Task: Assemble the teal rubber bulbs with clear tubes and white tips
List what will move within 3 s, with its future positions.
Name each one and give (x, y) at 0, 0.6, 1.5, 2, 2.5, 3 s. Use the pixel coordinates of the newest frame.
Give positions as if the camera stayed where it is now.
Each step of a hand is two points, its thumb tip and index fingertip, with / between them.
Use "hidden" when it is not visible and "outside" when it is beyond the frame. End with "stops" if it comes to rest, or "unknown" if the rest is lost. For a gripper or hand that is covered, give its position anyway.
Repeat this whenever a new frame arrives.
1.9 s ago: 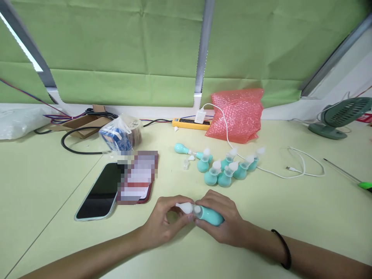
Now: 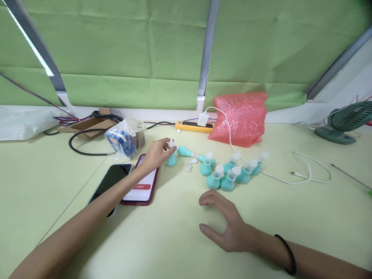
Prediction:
small clear tube: (188, 168) hidden hidden hidden (176, 180) (174, 186)
teal bulb with clear tube and white tip: (201, 158) (201, 158) (201, 158) (201, 158) (209, 159) (217, 160)
left hand: (176, 147)/(175, 146) (188, 166)/(191, 163) (186, 173)/(197, 168) (177, 180)/(183, 175) (175, 182)/(183, 176) (170, 188)/(179, 183)
right hand: (206, 225)/(202, 208) (206, 228)/(202, 210) (214, 227)/(210, 227) (214, 153)/(210, 149) unknown

